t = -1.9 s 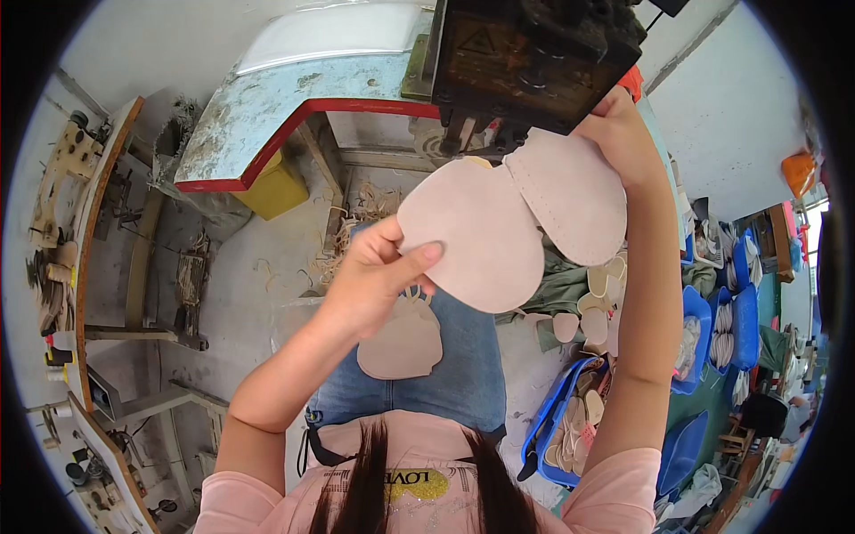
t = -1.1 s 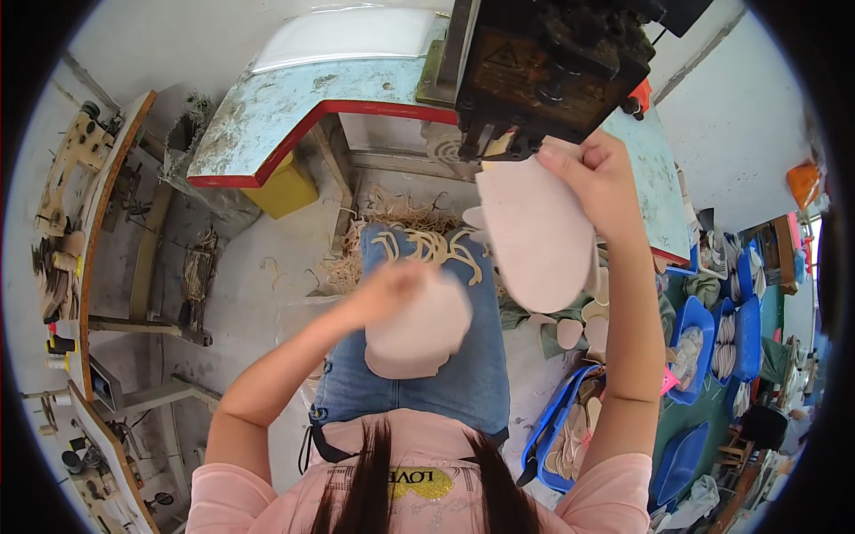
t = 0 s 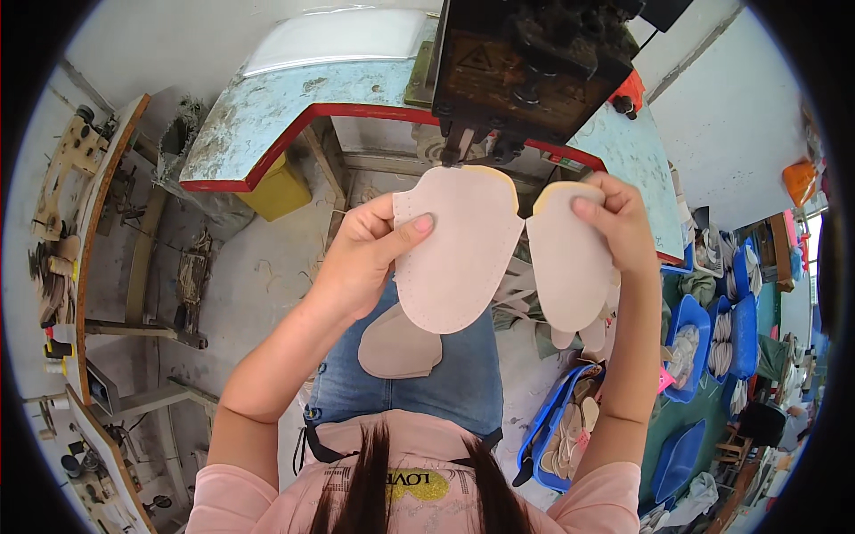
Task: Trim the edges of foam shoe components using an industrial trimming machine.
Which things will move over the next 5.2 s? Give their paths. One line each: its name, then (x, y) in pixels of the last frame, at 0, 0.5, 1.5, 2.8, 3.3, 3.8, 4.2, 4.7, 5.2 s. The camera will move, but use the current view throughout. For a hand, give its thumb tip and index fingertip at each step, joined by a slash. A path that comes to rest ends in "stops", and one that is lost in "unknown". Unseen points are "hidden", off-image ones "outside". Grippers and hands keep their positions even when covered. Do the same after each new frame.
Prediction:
beige foam shoe piece: (456, 248) (471, 236) (401, 346) (401, 346) (401, 346) hidden hidden hidden hidden
beige foam shoe piece: (570, 255) (573, 197) (459, 228) (478, 233) (374, 200) (397, 352) stops
beige foam shoe piece: hidden hidden (492, 296) (568, 190) (539, 218) (480, 236) (422, 230) (453, 247) (476, 234)
beige foam shoe piece: hidden hidden hidden hidden hidden hidden hidden (570, 256) (568, 195)
left hand: (430, 219)/(441, 208) (437, 259)/(446, 239) (418, 224)/(425, 227) (437, 256)/(446, 239) (345, 189)/(353, 176) (416, 227)/(425, 229) (437, 196)/(444, 198) (423, 216)/(435, 210) (439, 259)/(450, 241)
right hand: (576, 203)/(575, 203) (543, 110)/(540, 108) (504, 193)/(514, 205) (533, 110)/(536, 109) (522, 142)/(533, 148) (515, 185)/(525, 193) (469, 240)/(469, 229) (570, 201)/(573, 198) (539, 108)/(533, 98)

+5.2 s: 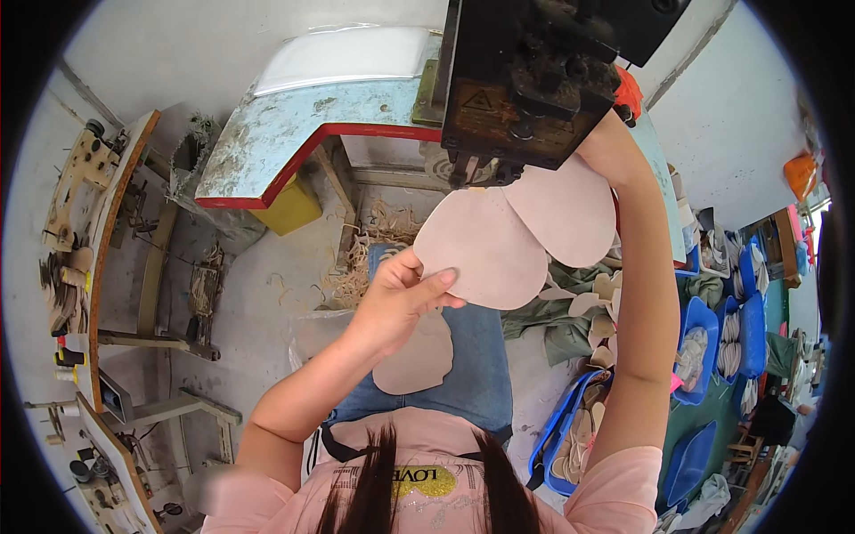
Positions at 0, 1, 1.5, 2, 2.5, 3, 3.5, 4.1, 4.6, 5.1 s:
beige foam shoe piece: (482, 247) (411, 352) (411, 352) (411, 352) (411, 352) hidden hidden hidden hidden hidden
beige foam shoe piece: (565, 210) (467, 244) (436, 257) (455, 256) (426, 239) (415, 353) stops
beige foam shoe piece: hidden (494, 298) (501, 302) (560, 231) (544, 220) (486, 249) (433, 248) (480, 269) (456, 257) (460, 248)
beige foam shoe piece: hidden hidden hidden hidden hidden hidden hidden (594, 281) (568, 236) (551, 216)
left hand: (448, 271)/(458, 254) (424, 240)/(436, 250) (435, 220)/(446, 221) (419, 254)/(429, 246) (389, 232)/(397, 218) (420, 307)/(424, 292) (446, 215)/(454, 219) (457, 239)/(466, 236) (424, 245)/(434, 239) (419, 261)/(429, 243)
right hand: (538, 127)/(532, 118) (509, 203)/(521, 214) (523, 282)/(521, 270) (553, 167)/(553, 157) (529, 142)/(529, 138) (515, 196)/(525, 197) (482, 249)/(485, 242) (585, 230)/(589, 227) (559, 175)/(561, 166) (527, 134)/(529, 133)

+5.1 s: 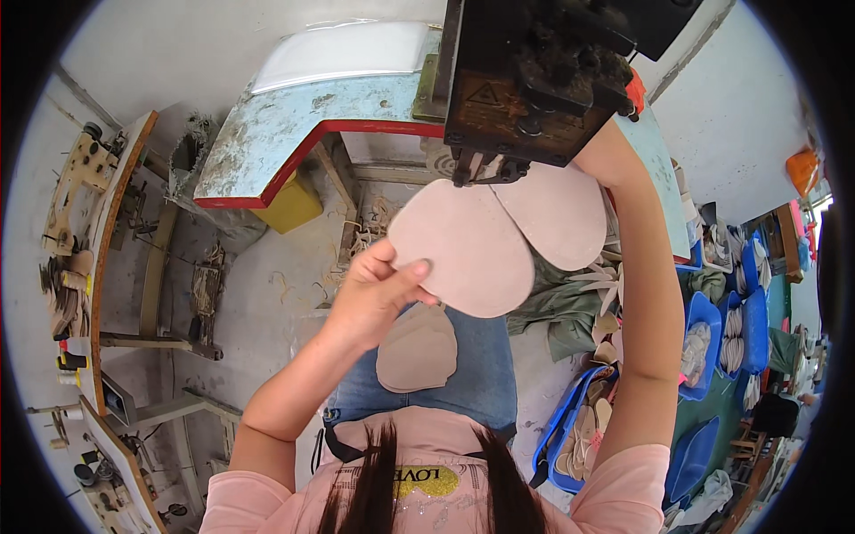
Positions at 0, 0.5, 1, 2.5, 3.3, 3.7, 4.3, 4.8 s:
beige foam shoe piece: (462, 247) (420, 348) (414, 353) (414, 353) (414, 353) hidden hidden hidden
beige foam shoe piece: (556, 214) (526, 241) (465, 243) (455, 256) (374, 211) (409, 357) stops
beige foam shoe piece: hidden hidden hidden (565, 236) (547, 222) (488, 242) (434, 251) (454, 256)
beige foam shoe piece: hidden hidden hidden hidden hidden hidden (505, 300) (574, 234)
left hand: (421, 261)/(430, 242) (422, 335)/(429, 319) (471, 221)/(478, 226) (424, 247)/(435, 234) (365, 213)/(368, 204) (424, 288)/(427, 269) (443, 221)/(450, 224) (426, 238)/(437, 228)
right hand: (529, 130)/(531, 128) (529, 175)/(532, 170) (504, 207)/(514, 215) (563, 173)/(563, 171) (543, 148)/(537, 143) (521, 197)/(529, 200) (527, 282)/(530, 277) (569, 177)/(567, 170)

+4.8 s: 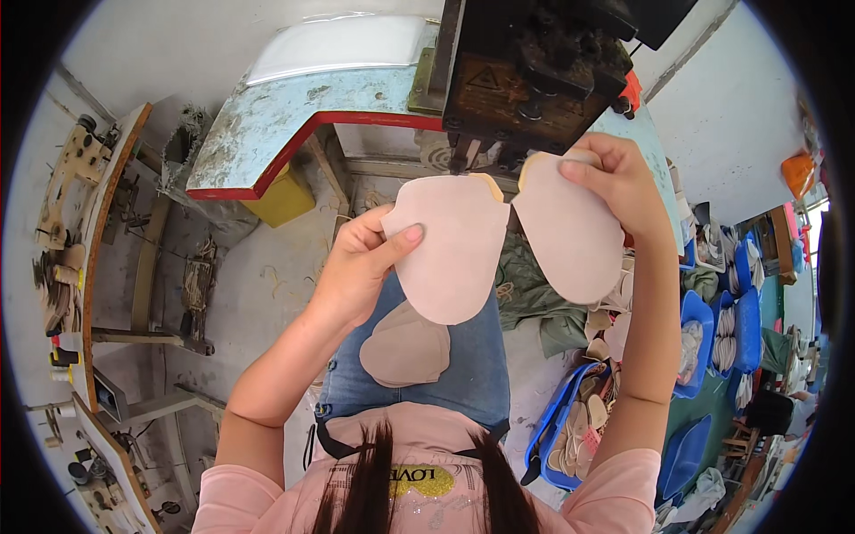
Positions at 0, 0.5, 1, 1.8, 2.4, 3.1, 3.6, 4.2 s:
beige foam shoe piece: (450, 247) (455, 237) (415, 323) (405, 353) hidden hidden hidden hidden
beige foam shoe piece: (570, 227) (554, 202) (538, 232) (499, 330) (229, 391) (428, 394) (478, 360) (454, 357)
left hand: (421, 228)/(433, 219) (417, 245)/(425, 232) (397, 291)/(409, 280) (361, 295)/(377, 292) (369, 340)/(377, 326) (396, 360)/(388, 353) (381, 331)/(375, 330) (397, 336)/(394, 339)
right hand: (566, 170)/(564, 163) (538, 116)/(530, 110) (540, 167)/(538, 156) (519, 303)/(524, 307) (253, 392)/(249, 370) (442, 364)/(446, 362) (504, 323)/(495, 329) (493, 327)/(486, 331)

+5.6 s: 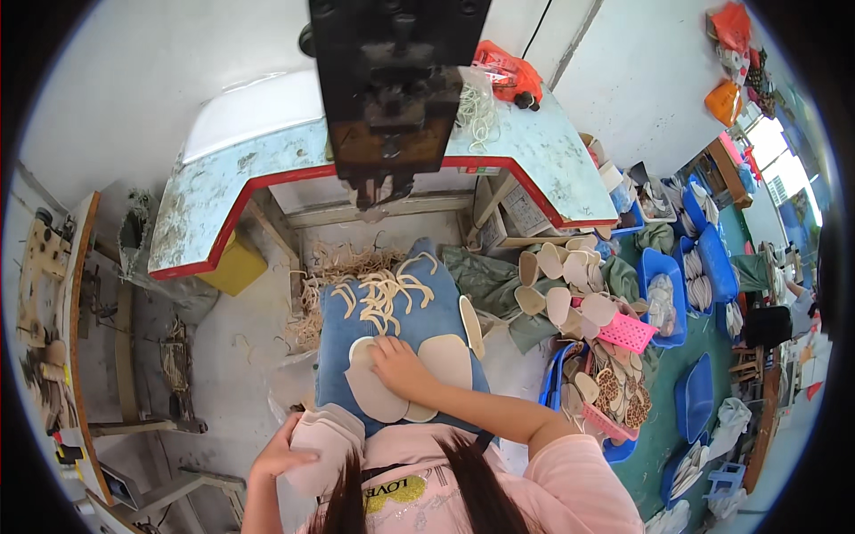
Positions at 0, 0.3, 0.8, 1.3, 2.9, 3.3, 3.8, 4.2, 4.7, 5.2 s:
stack of beige foam shoe pieces: (325, 449) (321, 455) (330, 421) (356, 425) (349, 398) (331, 365) (292, 409) (307, 418) stops
beige foam shoe piece: (375, 384) (383, 383) (383, 383) (383, 383) (383, 383) (383, 383) (383, 383) (383, 383) (383, 383) (394, 375)
pale rubber band: hidden hidden (527, 113) (557, 127) (353, 408) (363, 338) hidden hidden hidden hidden
left hand: (309, 456)/(302, 414) (320, 464)/(310, 421) (327, 435)/(315, 404) (356, 442)/(338, 408) (369, 408)/(361, 386) (329, 372)/(312, 348) (288, 415)/(297, 403) (302, 420)/(308, 424) (315, 393)/(314, 390) (365, 369)/(356, 354)
right hand: (375, 361)/(377, 352) (495, 151)/(497, 148) (532, 103)/(528, 103) (556, 108)/(554, 103) (367, 422)/(327, 367) (351, 364)/(335, 322) (443, 500)/(438, 482) outside (378, 422)/(359, 392) (403, 365)/(404, 354)

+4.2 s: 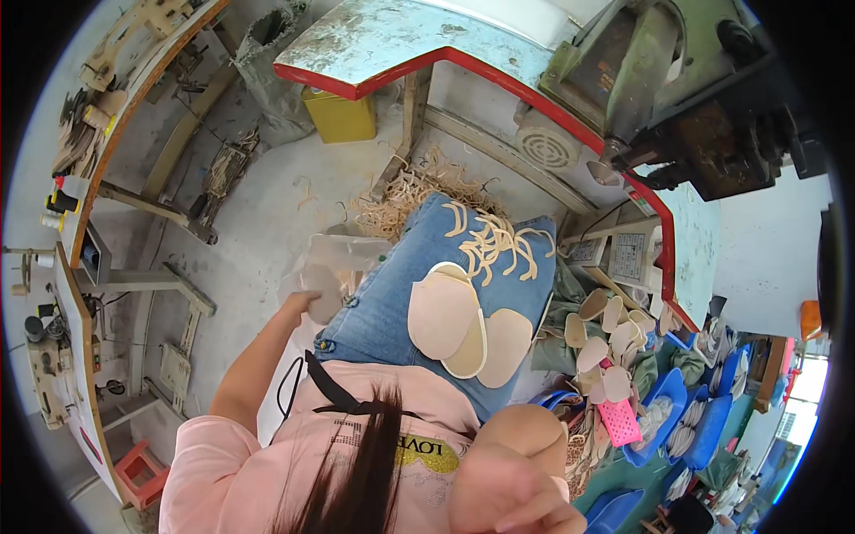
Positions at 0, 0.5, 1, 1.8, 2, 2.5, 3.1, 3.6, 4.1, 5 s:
beige foam shoe piece: (440, 315) (440, 315) (450, 313) (423, 287) (443, 316) (469, 315) stops
beige foam shoe piece: (469, 348) (469, 348) (469, 348) (511, 326) (586, 322) (566, 256) (582, 225) (568, 228) (566, 224) (474, 292)
beige foam shoe piece: (505, 347) (505, 347) (505, 347) (548, 309) (556, 305) (578, 292) (588, 302) (607, 294) (654, 247) (627, 248)
left hand: (316, 291)/(318, 297) (354, 277)/(354, 273) (427, 288)/(429, 269) (420, 265)/(429, 254) (442, 295)/(449, 270) (575, 244)/(574, 246) (589, 197)/(585, 205) (566, 200)/(566, 202) (538, 209)/(545, 205) (465, 251)/(475, 237)
right hand: outside (428, 353)/(438, 314) (461, 309)/(468, 299) (571, 312)/(563, 297) (617, 316)/(612, 307) (569, 298)/(574, 283) (622, 289)/(619, 292) (636, 269)/(635, 267) (675, 193)/(671, 190) (654, 190)/(651, 194)

